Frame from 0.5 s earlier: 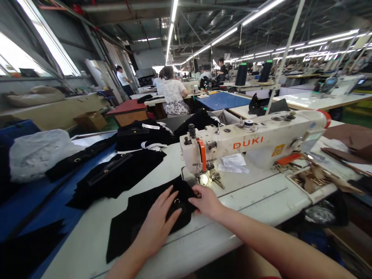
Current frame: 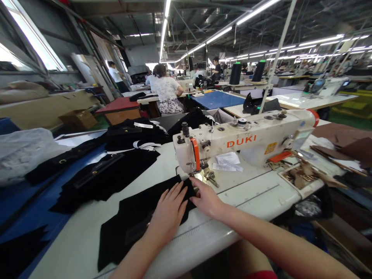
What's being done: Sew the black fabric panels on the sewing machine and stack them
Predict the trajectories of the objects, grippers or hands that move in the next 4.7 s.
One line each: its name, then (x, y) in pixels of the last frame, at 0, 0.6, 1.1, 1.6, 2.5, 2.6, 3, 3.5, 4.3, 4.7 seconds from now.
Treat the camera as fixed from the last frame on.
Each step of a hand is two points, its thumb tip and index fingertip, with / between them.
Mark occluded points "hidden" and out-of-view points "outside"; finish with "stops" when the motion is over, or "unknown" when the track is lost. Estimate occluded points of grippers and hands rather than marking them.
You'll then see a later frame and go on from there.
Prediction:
black fabric panel with gold ring: (142, 221) (144, 216) (143, 221) (144, 223) (142, 220) (142, 219) (142, 220) (142, 219) (147, 211) (149, 211)
white label strip: hidden (233, 168) (199, 189) (185, 191) (189, 192) (188, 191) (189, 191) (189, 190) (181, 187) (182, 187)
left hand: (184, 203)/(187, 190) (188, 203)/(188, 187) (186, 206)/(188, 187) (178, 195)/(185, 193) (185, 197)/(189, 201) (185, 196)/(190, 199) (185, 196)/(192, 195) (185, 196)/(193, 194) (192, 197)/(193, 186) (193, 197)/(195, 186)
right hand: (192, 200)/(187, 179) (239, 168)/(239, 171) (215, 189)/(212, 191) (197, 204)/(191, 200) (195, 215)/(191, 211) (195, 215)/(191, 211) (196, 215)/(191, 210) (196, 214)/(191, 211) (197, 188)/(197, 189) (198, 187)/(199, 188)

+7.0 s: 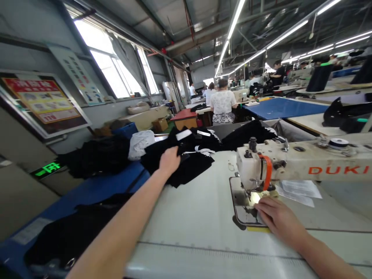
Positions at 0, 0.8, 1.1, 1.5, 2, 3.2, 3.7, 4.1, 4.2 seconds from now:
black fabric panel with gold ring: (170, 150) (182, 166) stops
black fabric panel with gold ring: (78, 232) (71, 242) (105, 188) (174, 204) (211, 210) (215, 214) (216, 211) (216, 209) (216, 208)
white label strip: (184, 135) (195, 149) stops
left hand: (180, 159)/(177, 151) (122, 212)/(123, 208) (101, 178)/(101, 178) (185, 205)/(186, 199) (225, 244)/(226, 214) (234, 228)/(237, 207) stops
right hand: (260, 209)/(253, 210) (258, 212)/(252, 210) (259, 212)/(254, 210) (238, 223)/(232, 221) (235, 203)/(233, 210) (306, 199)/(305, 203) (309, 201)/(304, 203) (305, 198)/(301, 199) (306, 196)/(300, 195)

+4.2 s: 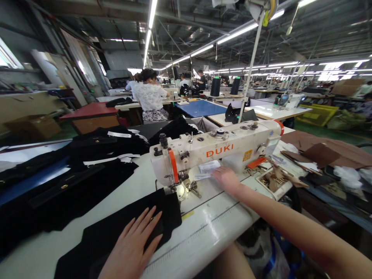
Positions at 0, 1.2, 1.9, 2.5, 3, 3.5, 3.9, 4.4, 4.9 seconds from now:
black fabric panel with gold ring: (122, 236) (121, 235) (120, 241) (117, 247) (115, 245) (115, 242) (118, 239) stops
white label strip: hidden (210, 166) (211, 167) (169, 222) (156, 210) (169, 206) (167, 207) (167, 206) (162, 206)
left hand: (159, 238)/(162, 213) (158, 237)/(161, 213) (161, 238)/(162, 210) (160, 229)/(167, 222) (150, 216)/(155, 212) (161, 214)/(169, 212) (166, 210)/(174, 209) (167, 211)/(174, 209) (169, 214)/(175, 207)
right hand: (215, 176)/(212, 177) (216, 170)/(215, 172) (217, 171)/(216, 173) (173, 222)/(172, 222) (168, 246)/(163, 221) (170, 255)/(165, 225) (173, 253)/(167, 227) (174, 253)/(168, 226) (178, 213)/(176, 207)

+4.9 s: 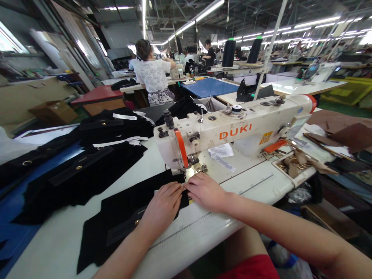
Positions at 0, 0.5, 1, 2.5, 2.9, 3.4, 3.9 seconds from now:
left hand: (179, 196)/(185, 189) (181, 191)/(185, 180) (182, 191)/(186, 180) (178, 195)/(181, 184) (183, 189)/(186, 179) stops
right hand: (188, 195)/(186, 189) (188, 184)/(187, 184) (188, 182)/(188, 183) (188, 184)/(188, 185) (188, 183)/(188, 182) (189, 183)/(189, 183) (190, 185)/(190, 185)

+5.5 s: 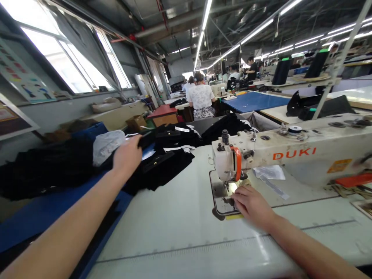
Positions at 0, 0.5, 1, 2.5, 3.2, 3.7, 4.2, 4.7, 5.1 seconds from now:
black fabric panel with gold ring: (137, 149) (157, 168) stops
black fabric panel with gold ring: hidden (8, 278) hidden (142, 260) (186, 220) (185, 206) (186, 213) stops
white label strip: (276, 189) (276, 189) (276, 189) (276, 189) (276, 189) (271, 185) (244, 210) (224, 212) (223, 209)
left hand: (143, 147)/(140, 139) (135, 201)/(132, 191) unknown
right hand: (235, 199)/(230, 202) (236, 203)/(230, 204) (236, 204)/(232, 204) (236, 201)/(231, 204) (234, 221)/(228, 216) (283, 191)/(282, 194) (254, 213)/(253, 216) (233, 210)/(231, 214) (239, 206)/(230, 206)

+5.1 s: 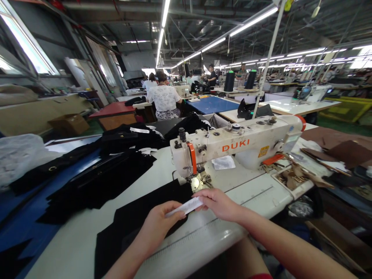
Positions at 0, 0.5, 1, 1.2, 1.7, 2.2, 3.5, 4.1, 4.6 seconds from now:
white label strip: (185, 208) (181, 198) (185, 201) (193, 201) (182, 195) (184, 196) (180, 195) stops
left hand: (185, 212)/(186, 215) (175, 200)/(177, 203) (182, 202)/(181, 208) (190, 201)/(189, 208) (178, 198)/(180, 197) (171, 201)/(182, 196) (184, 200)/(188, 202) (184, 200)/(190, 200) (184, 200)/(190, 198)
right hand: (200, 200)/(192, 202) (228, 174)/(228, 176) (221, 192)/(212, 182) (202, 201)/(198, 201) (229, 171)/(224, 172) (207, 200)/(197, 195) (197, 216)/(190, 214) stops

